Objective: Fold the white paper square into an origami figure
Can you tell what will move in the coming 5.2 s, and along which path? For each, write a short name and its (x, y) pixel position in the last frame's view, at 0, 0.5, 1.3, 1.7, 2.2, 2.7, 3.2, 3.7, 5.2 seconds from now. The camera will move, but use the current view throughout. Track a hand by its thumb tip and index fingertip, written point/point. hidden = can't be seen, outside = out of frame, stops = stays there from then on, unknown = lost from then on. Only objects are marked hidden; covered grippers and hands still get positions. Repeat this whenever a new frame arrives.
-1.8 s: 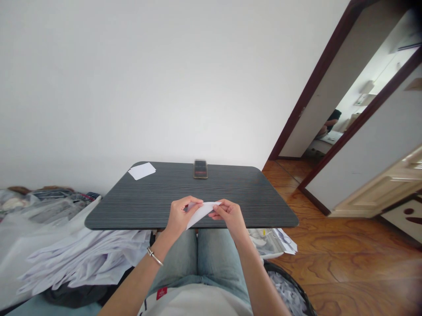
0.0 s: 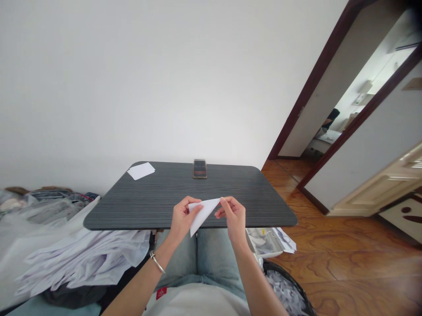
white paper square: (201, 212) (203, 213) (203, 212) (203, 211) (204, 211) (203, 210) (203, 206) (203, 201) (199, 195)
left hand: (204, 206)/(201, 205) (206, 207)/(204, 206) (205, 206)/(202, 205) (206, 205)/(202, 204) (206, 205)/(203, 205) (206, 202)/(202, 201) (205, 198)/(202, 198) (204, 193)/(201, 192) (198, 187)/(195, 187)
right hand: (223, 197)/(220, 204) (224, 199)/(222, 204) (228, 196)/(226, 202) (218, 200)/(217, 207) (226, 196)/(224, 202) (214, 202)/(215, 210) (206, 209)/(208, 217) (199, 217)/(201, 224) (199, 214)/(198, 222)

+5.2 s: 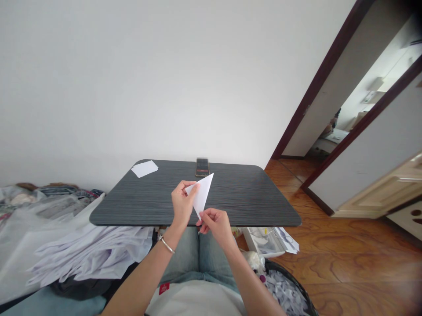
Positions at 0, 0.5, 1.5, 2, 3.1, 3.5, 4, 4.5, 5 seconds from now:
white paper square: (200, 193) (198, 192) (200, 206) (196, 201) (200, 199) (202, 199) (205, 211) (206, 219) (206, 219)
left hand: (199, 185)/(196, 185) (196, 184)/(193, 183) (203, 190)/(202, 195) (196, 185)/(195, 188) (203, 192)/(198, 190) (193, 186)/(193, 186) (204, 193)/(206, 199) (205, 195)/(204, 201) (204, 194)/(199, 202)
right hand: (199, 212)/(199, 220) (197, 222)/(196, 226) (206, 200)/(208, 207) (215, 208)/(217, 213) (219, 202)/(217, 204) (221, 202)/(220, 206) (210, 203)/(208, 206) (206, 200)/(206, 204) (206, 203)/(207, 207)

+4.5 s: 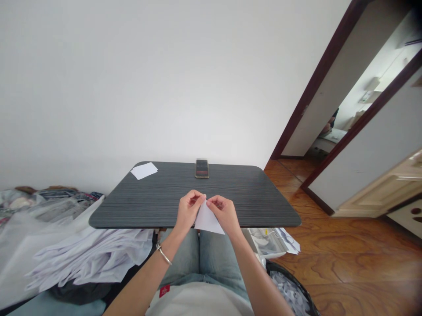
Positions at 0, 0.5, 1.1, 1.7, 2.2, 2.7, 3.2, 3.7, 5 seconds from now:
white paper square: (207, 220) (207, 221) (201, 212) (194, 204) (197, 205) (201, 208) (201, 210) (201, 212) (204, 203)
left hand: (206, 197)/(205, 202) (205, 195)/(200, 204) (195, 187)/(190, 198) (185, 181)/(182, 190) (192, 184)/(190, 183) (204, 193)/(201, 195) (207, 197)/(202, 194) (205, 196)/(201, 188) (198, 192)/(200, 190)
right hand: (207, 202)/(207, 206) (207, 204)/(208, 209) (212, 213)/(214, 217) (222, 214)/(223, 219) (215, 210)/(217, 217) (215, 209)/(216, 215) (211, 209)/(211, 214) (210, 209)/(211, 216) (220, 210)/(221, 217)

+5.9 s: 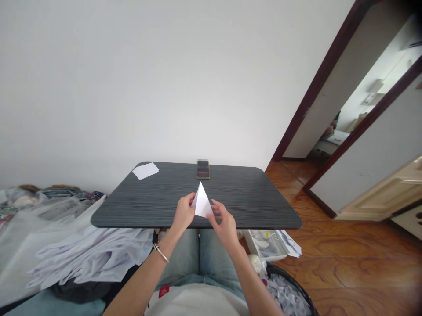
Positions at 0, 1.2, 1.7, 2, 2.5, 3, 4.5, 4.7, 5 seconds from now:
white paper square: (202, 204) (210, 203) (209, 207) (212, 207) (213, 203) stops
left hand: (203, 204)/(203, 204) (203, 200)/(205, 207) (204, 203)/(207, 205) (202, 205)/(204, 187) (197, 237)/(208, 206) (206, 205)/(209, 203) (212, 204)/(210, 202) stops
right hand: (209, 215)/(212, 201) (224, 207)/(223, 199) (222, 214)/(215, 210) (220, 215)/(219, 213) (221, 212)/(222, 214) (221, 207)/(220, 209) (216, 205)/(216, 209) stops

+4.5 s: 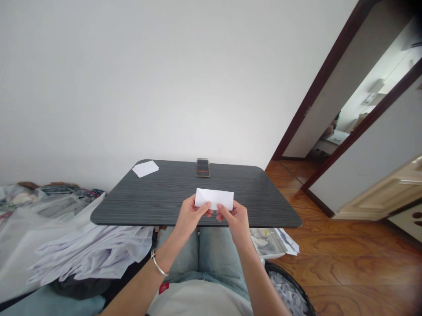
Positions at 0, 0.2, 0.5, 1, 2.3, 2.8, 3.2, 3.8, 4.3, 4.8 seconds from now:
left hand: (214, 202)/(212, 200) (214, 203)/(212, 201) (215, 203)/(212, 199) (215, 203)/(212, 202) (218, 208)/(210, 201) (219, 211)/(210, 199) (218, 211)/(212, 200) (211, 202)/(206, 208) (213, 204)/(200, 183) (209, 201)/(201, 189)
right hand: (218, 204)/(218, 208) (218, 204)/(218, 208) (218, 205)/(219, 208) (220, 207)/(221, 209) (221, 208)/(222, 205) (223, 206)/(223, 203) (231, 204)/(230, 212) (232, 205)/(232, 214) (225, 204)/(233, 199) (226, 201)/(232, 191)

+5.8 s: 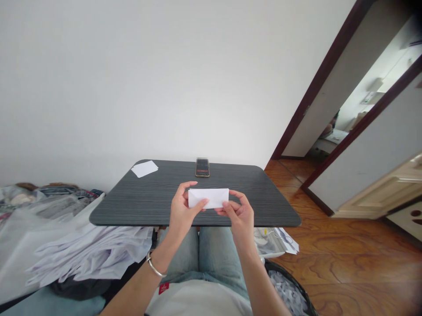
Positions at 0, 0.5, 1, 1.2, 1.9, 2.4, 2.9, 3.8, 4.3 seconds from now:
right hand: (223, 201)/(229, 193) (221, 200)/(220, 201) (218, 200)/(218, 203) (213, 204)/(212, 206) (215, 206)/(214, 209) (225, 203)/(222, 207) (218, 202)/(215, 209) stops

